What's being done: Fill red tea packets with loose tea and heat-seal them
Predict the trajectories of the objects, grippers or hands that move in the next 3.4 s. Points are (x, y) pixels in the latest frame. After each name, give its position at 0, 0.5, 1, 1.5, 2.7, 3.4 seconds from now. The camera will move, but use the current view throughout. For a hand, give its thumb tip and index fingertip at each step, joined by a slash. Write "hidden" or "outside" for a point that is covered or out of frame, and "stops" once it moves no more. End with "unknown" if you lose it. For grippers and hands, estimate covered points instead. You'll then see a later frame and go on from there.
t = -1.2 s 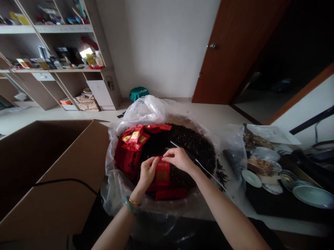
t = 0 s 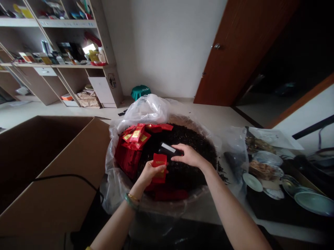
red tea packet with gold label: (160, 169) (161, 173) (160, 173) (160, 173) (158, 170) (157, 152)
black handheld heat sealer with white cord: (172, 151) (167, 159) (167, 158) (167, 158) (176, 150) hidden
left hand: (167, 166)/(165, 164) (170, 169)/(167, 168) (168, 169)/(166, 167) (167, 167)/(166, 165) (157, 156)/(158, 161) (149, 151)/(147, 152)
right hand: (171, 158)/(169, 146) (166, 162)/(163, 157) (166, 162)/(164, 157) (166, 162)/(164, 156) (173, 152)/(172, 147) (169, 147)/(167, 144)

